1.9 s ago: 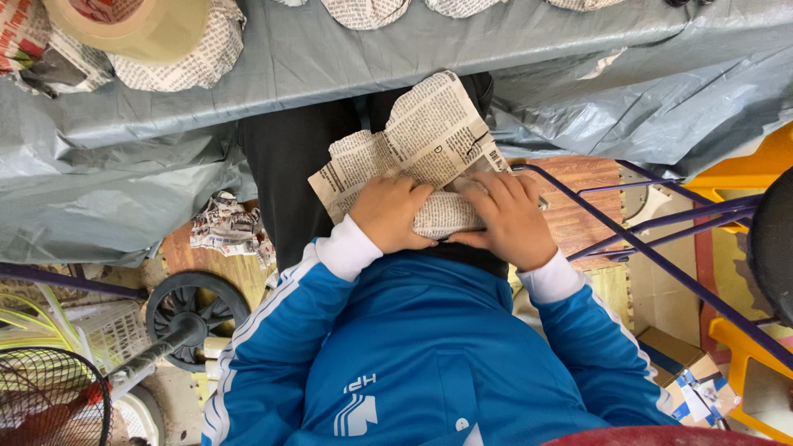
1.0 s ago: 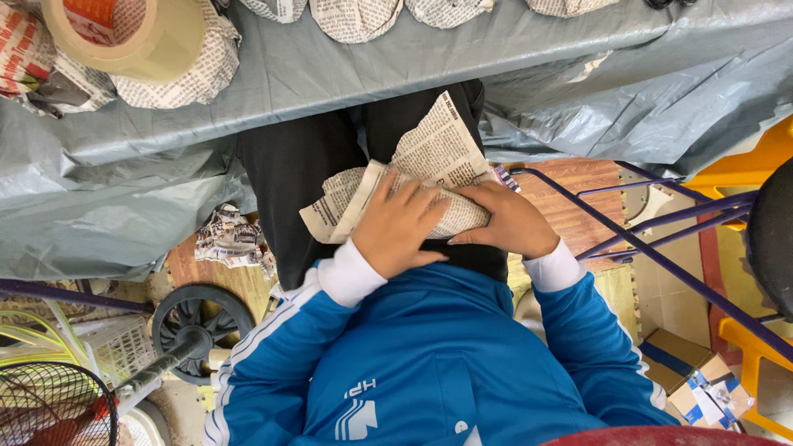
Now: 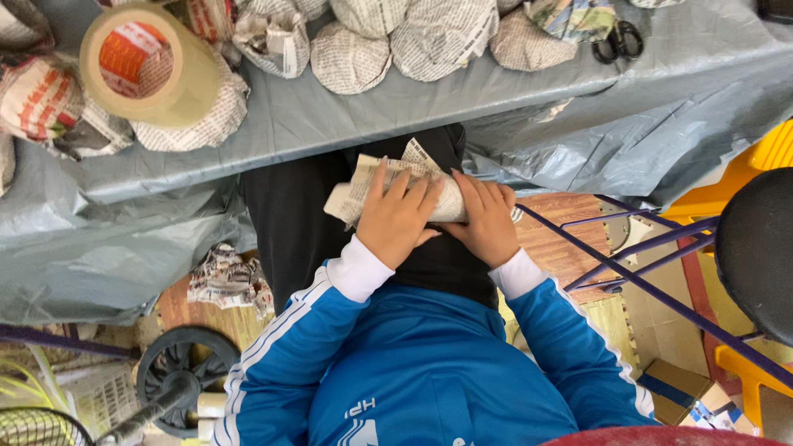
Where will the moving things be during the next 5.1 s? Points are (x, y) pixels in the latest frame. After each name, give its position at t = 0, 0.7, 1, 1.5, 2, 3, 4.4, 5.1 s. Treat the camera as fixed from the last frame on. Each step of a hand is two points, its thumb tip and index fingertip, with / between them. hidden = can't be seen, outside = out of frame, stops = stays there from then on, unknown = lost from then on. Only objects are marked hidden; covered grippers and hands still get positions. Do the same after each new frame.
small newspaper-wrapped item with a bold headline: (424, 196) (431, 146) (408, 214) (481, 227) (436, 229) (420, 224) (428, 232) (425, 225)
left hand: (433, 234)/(440, 180) (445, 242)/(422, 188) (444, 247)/(437, 193) (432, 224)/(403, 184) (453, 246)/(428, 197) (432, 235)/(426, 186) (445, 263)/(438, 207) (442, 252)/(457, 208)
right hand: (441, 224)/(455, 172) (435, 213)/(450, 178) (426, 255)/(443, 190) (457, 274)/(471, 230) (452, 247)/(451, 227) (455, 246)/(460, 223) (445, 282)/(439, 251) (450, 285)/(448, 257)

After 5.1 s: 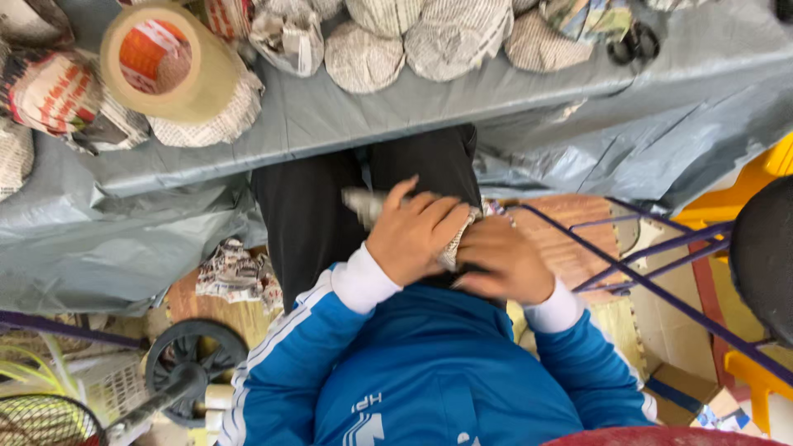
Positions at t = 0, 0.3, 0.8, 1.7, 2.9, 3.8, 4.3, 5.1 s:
small newspaper-wrapped item with a bold headline: (434, 225) (461, 213) (472, 214) (457, 215) (452, 227) (440, 185) (487, 180) (472, 211)
left hand: (450, 254)/(466, 209) (473, 267)/(496, 280) (443, 218)/(442, 170) (468, 247)/(464, 215) (460, 241)/(469, 199) (417, 145)/(416, 142) (433, 168)/(450, 134) (471, 225)/(471, 178)
right hand: (457, 286)/(455, 259) (479, 233)/(460, 212) (453, 250)/(457, 201) (471, 247)/(457, 190) (456, 218)/(441, 202) (439, 236)/(462, 167) (513, 211)/(524, 168) (507, 236)/(491, 186)

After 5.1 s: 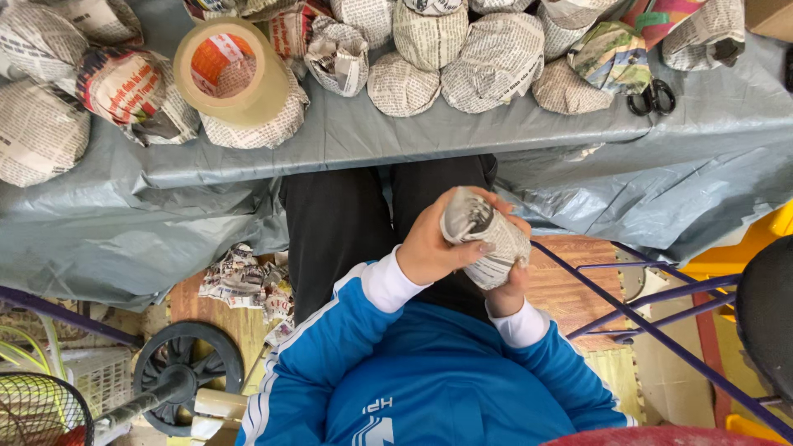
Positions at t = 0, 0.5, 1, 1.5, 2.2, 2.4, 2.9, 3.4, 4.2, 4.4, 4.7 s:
small newspaper-wrapped item with a bold headline: (486, 238) (460, 212) (443, 128) (430, 115) (436, 129) (438, 126) (441, 117) outside (433, 123) (402, 138) (386, 145)
left hand: (485, 249)/(488, 204) (448, 183)/(455, 175) (467, 144)/(452, 102) (400, 142)/(418, 78) (380, 106)/(426, 71) (418, 126)/(429, 75) (422, 119)/(427, 76) (421, 120)/(402, 75) (364, 144)/(385, 155) (374, 162)/(368, 158) (382, 173)/(337, 140)
right hand: (518, 266)/(505, 216) (493, 229)/(481, 200) (425, 177)/(465, 104) (438, 134)/(448, 93) (449, 153)/(451, 113) (452, 159)/(458, 113) (438, 156)/(450, 98) outside (420, 152)/(417, 106) (390, 162)/(393, 114) (391, 153)/(390, 109)

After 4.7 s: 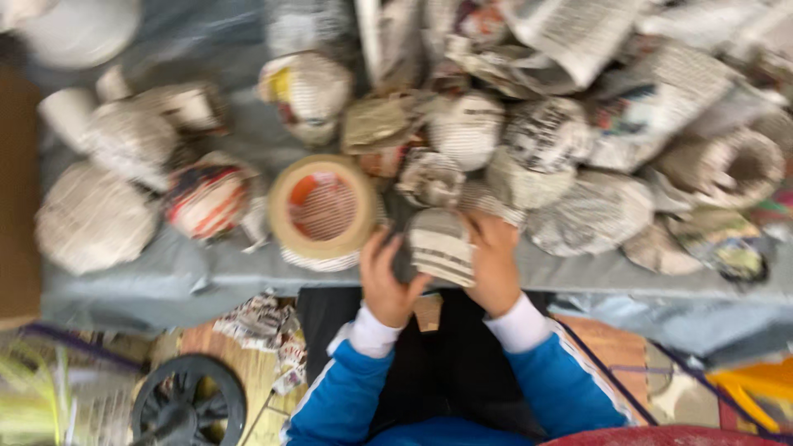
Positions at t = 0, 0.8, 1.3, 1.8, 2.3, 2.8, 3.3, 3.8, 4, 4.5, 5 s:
small newspaper-wrapped item with a bold headline: (441, 245) (410, 233) (435, 235) (441, 231) (427, 216) (430, 214) (412, 223) (417, 223) (415, 222) (419, 222) (427, 231)
oval newspaper bundle with plain print: (592, 213) (592, 213) (592, 213) (592, 213) (597, 204) (597, 190) (591, 218) (608, 224) (595, 235) (571, 223) (571, 223)
newspaper bundle with red lettering and a blue photo: (650, 105) (650, 105) (650, 105) (650, 105) (650, 105) (650, 105) (650, 105) (650, 105) (650, 105) (650, 105) (635, 166)
left hand: (432, 270)/(394, 235) (401, 254)/(389, 239) (431, 259)/(397, 216) (428, 263)/(408, 212) (434, 246)/(408, 193) (436, 235)/(407, 183) (401, 253)/(393, 230) (408, 256)/(400, 224) (407, 256)/(392, 214) (414, 259)/(389, 206) (425, 279)/(392, 218)
right hand: (444, 252)/(451, 209) (535, 275)/(605, 254) (562, 259)/(634, 238) (574, 259)/(646, 236) (577, 252)/(660, 229) (565, 207)/(627, 177) (535, 247)/(609, 218) (543, 260)/(630, 238) (548, 258)/(624, 236) (566, 267)/(670, 282) (595, 251)/(652, 232)

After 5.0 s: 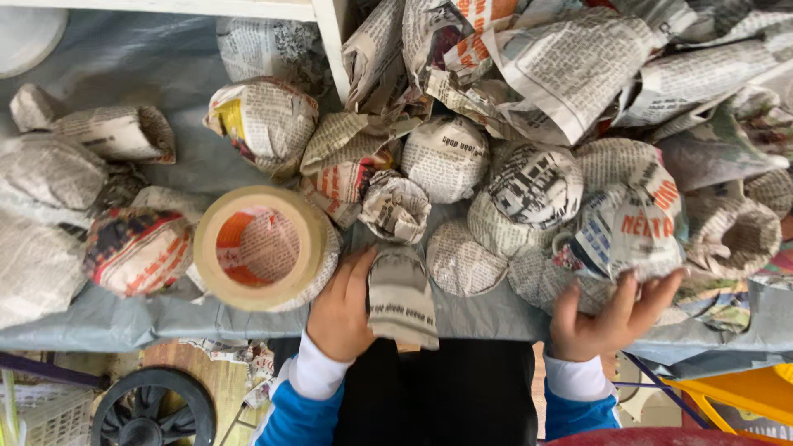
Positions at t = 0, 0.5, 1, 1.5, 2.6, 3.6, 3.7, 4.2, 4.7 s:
newspaper bundle with red lettering and a blue photo: (626, 223) (646, 253) (644, 236) (584, 222) (535, 187) (633, 183) (633, 187) (629, 197) (627, 196)
round white newspaper bundle with a short headline: (445, 159) (445, 159) (445, 159) (445, 159) (445, 159) (460, 152) (460, 155) (423, 79) (396, 57)
loose crumpled newspaper sheets: (564, 74) (564, 74) (564, 74) (564, 74) (564, 74) (564, 74) (545, 72) (548, 78) (575, 56)
left hand: (401, 311)/(367, 248) (373, 335)/(384, 275) (373, 319)/(373, 271) (381, 283)/(367, 249) (348, 271)/(331, 222) (443, 196)/(479, 106) (446, 197)/(470, 110) (440, 111)/(388, 41) (430, 45)/(408, 25)
right hand: (577, 284)/(636, 274) (608, 334)/(672, 328) (589, 315)/(655, 305) (551, 243)/(600, 220) (472, 275)/(507, 254) (506, 217)/(521, 145) (494, 214)/(513, 139) (497, 213)/(516, 164) (488, 213)/(511, 164)

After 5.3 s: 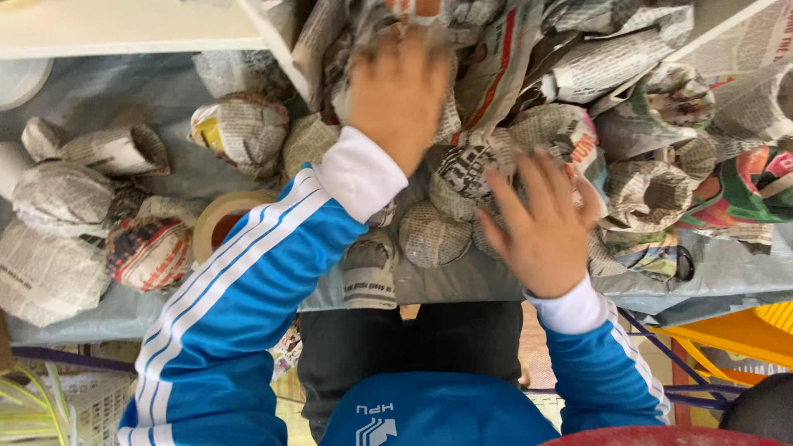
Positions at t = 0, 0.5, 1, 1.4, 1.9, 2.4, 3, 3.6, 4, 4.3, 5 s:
small newspaper-wrapped item with a bold headline: (369, 269) (369, 269) (369, 269) (369, 269) (369, 269) (364, 261) (375, 253) (375, 253) (375, 253) hidden hidden
roll of clear packing tape: (233, 228) (233, 228) (233, 228) (233, 228) (233, 228) (233, 228) (250, 239) (339, 439) (441, 438) outside outside
newspaper bundle with red lettering and a blue photo: (570, 151) (545, 181) (549, 180) (583, 153) (580, 163) (566, 174) (566, 174) (566, 174) hidden hidden hidden
round white newspaper bundle with a short headline: hidden hidden hidden (384, 92) (371, 112) (371, 112) (371, 112) hidden hidden hidden hidden
loose crumpled newspaper sheets: (477, 62) (558, 46) (512, 49) (457, 53) (457, 53) (457, 53) (457, 53) hidden hidden hidden hidden
left hand: (429, 113)/(437, 50) (499, 71)/(523, 63) unknown
right hand: (483, 208)/(495, 164) (493, 226)/(504, 201) (508, 225)/(517, 203) (563, 189)/(570, 163) (589, 212)/(602, 194) (459, 268)/(453, 247) (470, 250)/(464, 236) (498, 367)/(468, 340) (494, 356)/(454, 345) (441, 436)/(435, 404) outside/(439, 412)

